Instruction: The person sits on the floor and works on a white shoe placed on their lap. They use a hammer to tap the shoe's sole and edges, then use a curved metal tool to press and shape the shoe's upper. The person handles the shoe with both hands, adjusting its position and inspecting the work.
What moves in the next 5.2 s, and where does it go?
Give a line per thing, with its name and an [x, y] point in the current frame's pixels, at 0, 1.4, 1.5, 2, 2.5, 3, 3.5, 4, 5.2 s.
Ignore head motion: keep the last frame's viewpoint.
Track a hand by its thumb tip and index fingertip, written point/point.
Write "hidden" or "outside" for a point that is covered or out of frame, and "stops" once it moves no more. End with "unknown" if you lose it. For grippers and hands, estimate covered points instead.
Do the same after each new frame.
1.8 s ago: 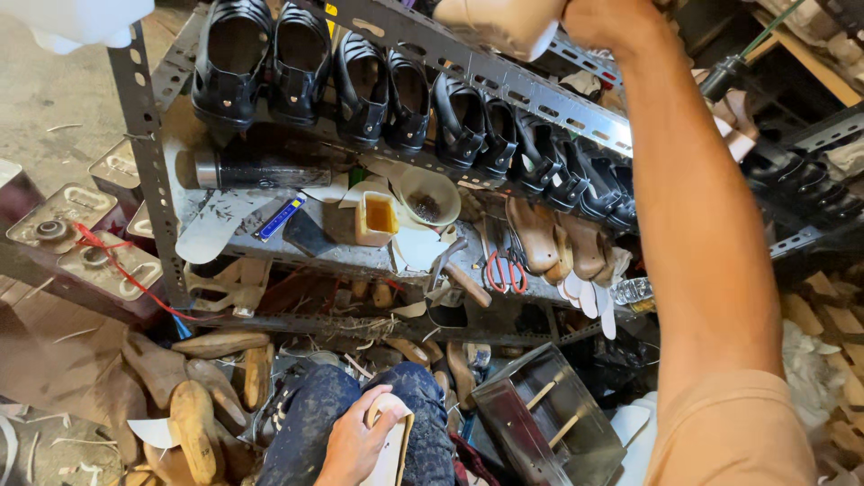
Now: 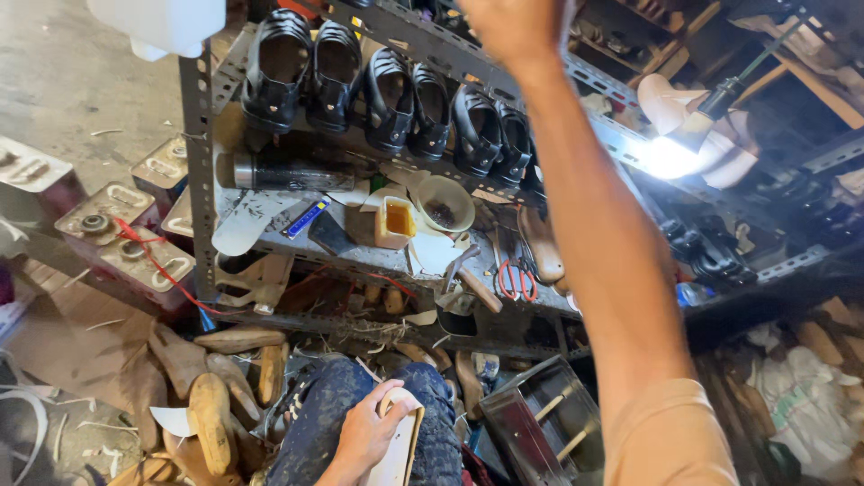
white shoe on a wooden last: [397, 440] [396, 457] [395, 460] [398, 449] [423, 401] [392, 433] [388, 415] [388, 414] [388, 408]
dark metal pincers: hidden outside outside [449, 426] [482, 460] outside [467, 481] [427, 464] [418, 444]
left hand: [409, 403]/[405, 386] [416, 432]/[403, 384] [415, 433]/[401, 386] [417, 428]/[404, 381] [440, 421]/[439, 356] [367, 463]/[377, 437] [383, 441]/[373, 394] [388, 433]/[374, 399] [386, 434]/[380, 398]
right hand: outside/[481, 3] outside outside [450, 449]/[457, 413] [470, 482]/[465, 456] outside outside [429, 485]/[425, 468] [427, 470]/[423, 466]

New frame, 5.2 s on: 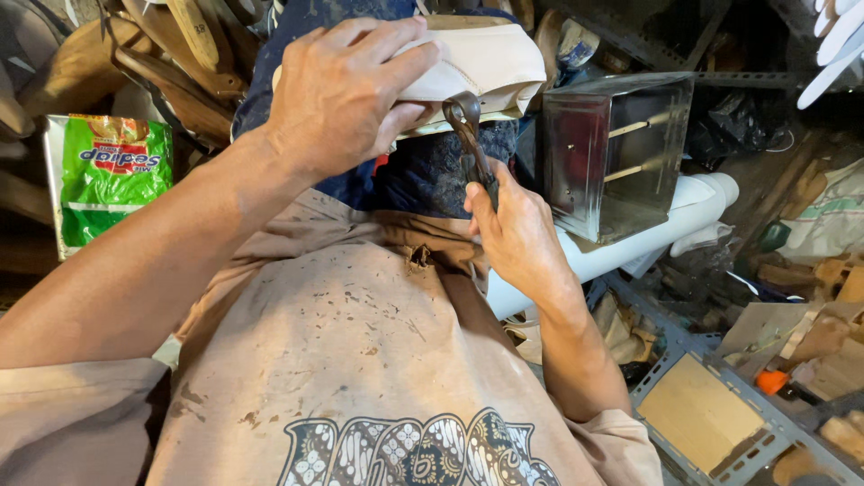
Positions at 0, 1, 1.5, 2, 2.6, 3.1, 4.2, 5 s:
white shoe on a wooden last: [443, 74] [446, 61] [453, 60] [459, 65] [464, 73] [484, 82] [481, 66] [463, 76]
dark metal pincers: [471, 146] [468, 130] [461, 144] [514, 130] [509, 136] [514, 144] [510, 144] [520, 136]
left hand: [428, 115]/[433, 51] [429, 94]/[444, 22] [455, 90]/[455, 8] [449, 72]/[429, 33] [459, 100]/[501, 12] [450, 118]/[507, 51] [502, 76]/[483, 32] [443, 125]/[499, 1]
right hand: [474, 186]/[469, 174] [463, 163]/[469, 146] [459, 170]/[464, 164] [489, 166]/[524, 131] [500, 169]/[507, 149] [509, 176]/[514, 160] [500, 180]/[518, 125] [507, 160]/[555, 112]

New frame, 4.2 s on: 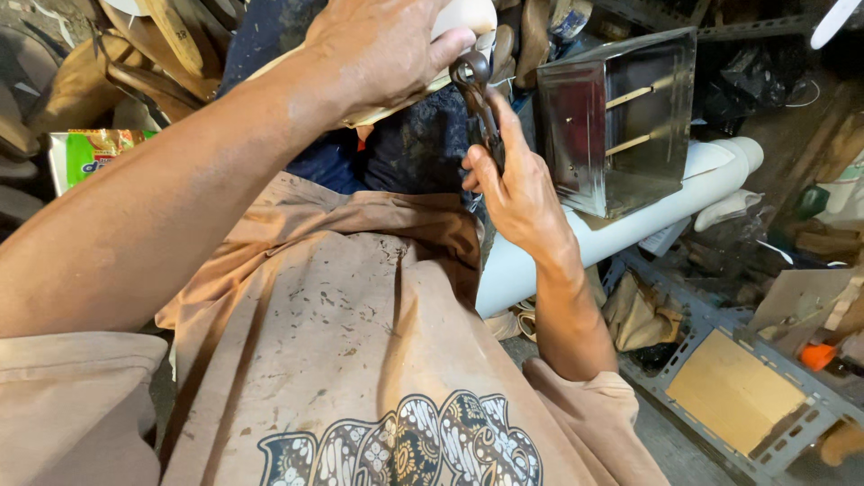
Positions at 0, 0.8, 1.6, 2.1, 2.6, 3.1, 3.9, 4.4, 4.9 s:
white shoe on a wooden last: [445, 34] [425, 44] [368, 55] [352, 35] [338, 33] [384, 41] [421, 66] [387, 67] [394, 66]
dark metal pincers: [482, 111] [490, 100] [407, 146] [338, 115] [284, 121] [494, 25] [480, 111] [439, 134] [446, 130]
left hand: [466, 40]/outside [411, 97]/outside [340, 117]/[326, 18] [329, 77]/[322, 16] [340, 66]/[324, 6] [351, 41]/[346, 37] [376, 62]/[365, 76] [344, 110]/[350, 21] [351, 127]/[355, 55]
right hand: [475, 149]/[489, 90] [480, 128]/[523, 70] [416, 174]/[416, 159] [370, 68]/[357, 68] [301, 62]/[316, 57] [454, 45]/[454, 32] [458, 129]/[437, 129] [441, 169]/[424, 158] [462, 156]/[468, 123]

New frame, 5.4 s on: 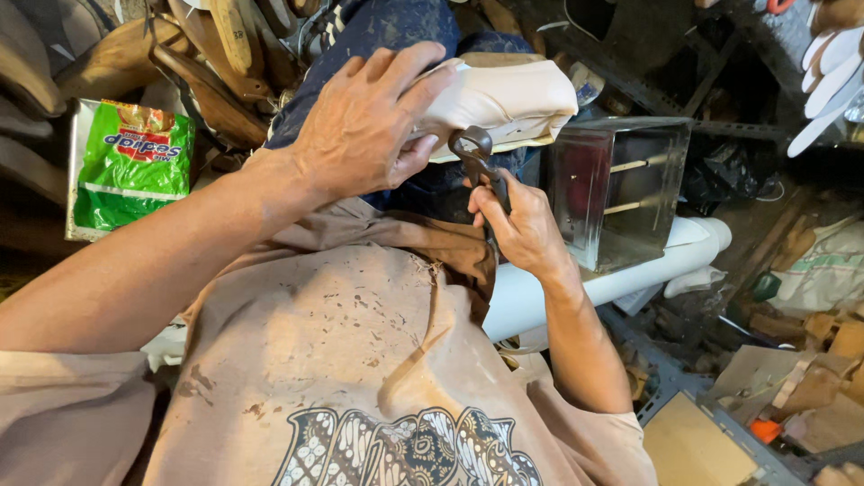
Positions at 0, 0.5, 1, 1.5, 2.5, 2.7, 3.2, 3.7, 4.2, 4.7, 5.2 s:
white shoe on a wooden last: [466, 105] [490, 101] [457, 105] [412, 83] [419, 105] [407, 109] [405, 114] [425, 110] [436, 102] [417, 111] [420, 111]
dark metal pincers: [486, 178] [480, 174] [495, 136] [434, 125] [470, 52] [440, 89] [417, 93] [440, 63] outside [413, 81] [425, 48]
left hand: [425, 141]/[450, 70] [464, 123]/[451, 117] [430, 136]/[441, 78] [423, 80]/[423, 47] [411, 39]/[390, 50] [410, 36]/[397, 51] [422, 78]/[406, 53] [415, 75]/[410, 49] [420, 63]/[420, 49] [444, 81]/[414, 48] [420, 80]/[414, 47]
right hand: [479, 191]/[477, 204] [485, 203]/[486, 182] [478, 147]/[509, 127] [453, 78]/[456, 75] [450, 85]/[477, 32] [459, 73]/[454, 55] [434, 47]/[440, 53] [462, 62]/[441, 37] [449, 20]/[469, 1] [399, 95]/[435, 43] [447, 18]/[431, 13]

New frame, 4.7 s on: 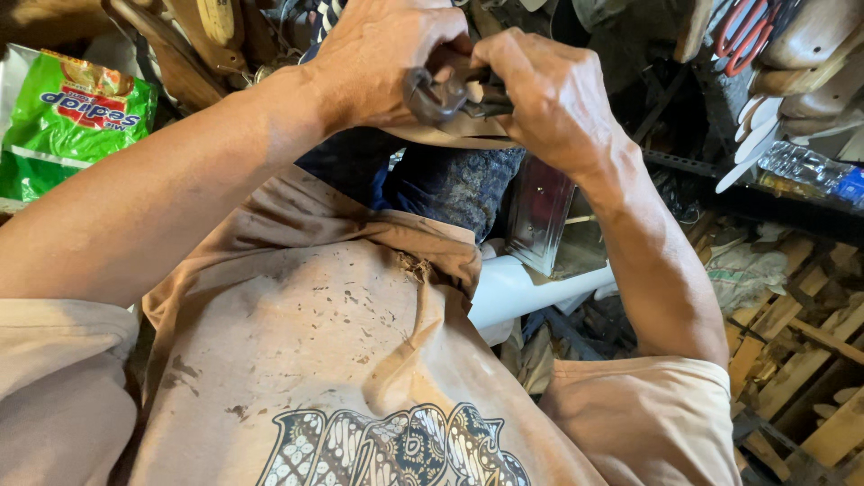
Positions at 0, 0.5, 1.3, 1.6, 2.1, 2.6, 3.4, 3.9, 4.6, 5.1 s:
white shoe on a wooden last: [452, 124] [453, 124] [449, 95] [446, 92] [454, 130] [472, 117] [454, 126] [471, 112] [470, 123] [471, 114]
dark metal pincers: [459, 97] [472, 65] [450, 121] [441, 135] [487, 86] [555, 59] [468, 73] [562, 71] [472, 192] [484, 167]
left hand: [481, 99]/[451, 60] [455, 93]/[452, 60] [430, 85]/[449, 66] [442, 84]/[450, 61] [468, 93]/[459, 67] [465, 65]/[458, 73] [465, 94]/[458, 61] [465, 70]/[454, 75] [441, 138]/[457, 88] [439, 121]/[448, 71]
right hand: [444, 108]/[486, 65] [496, 41]/[487, 35] [486, 84]/[483, 83] [459, 82]/[469, 79] [494, 99]/[500, 60] [500, 76]/[543, 55] [486, 93]/[494, 57] [521, 88]/[536, 50] [479, 222]/[479, 190] [490, 195]/[498, 176]

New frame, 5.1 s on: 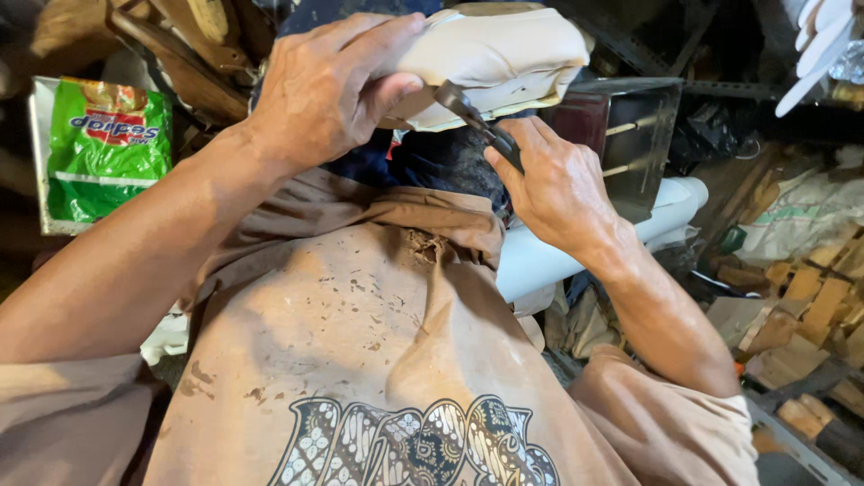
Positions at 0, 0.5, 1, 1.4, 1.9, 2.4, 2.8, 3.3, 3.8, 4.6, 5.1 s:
white shoe on a wooden last: [452, 65] [469, 54] [470, 63] [483, 80] [480, 66] [488, 63] [494, 81] [480, 75] [470, 56] [481, 55] [483, 48]
dark metal pincers: [483, 124] [471, 140] [463, 154] [488, 142] [489, 126] [505, 129] [480, 154] [478, 221] stops
wooden-handled hammer: outside outside outside outside outside outside outside outside outside [606, 68] [578, 96]
left hand: [418, 79]/[419, 19] [430, 84]/[432, 22] [439, 86]/[447, 17] [441, 116]/[461, 55] [451, 83]/[455, 22] [458, 99]/[469, 23] [458, 120]/[484, 56] [485, 87]/[456, 8] [469, 62]/[446, 47] [497, 71]/[451, 42] [498, 101]/[452, 32]
right hand: [492, 153]/[500, 131] [470, 156]/[480, 157] [478, 183]/[483, 161] [506, 171]/[513, 155] [501, 153]/[508, 124] [508, 153]/[522, 160] [483, 176]/[499, 176] [518, 228]/[499, 172] outside [574, 63]/[556, 74] [549, 97]/[543, 108]

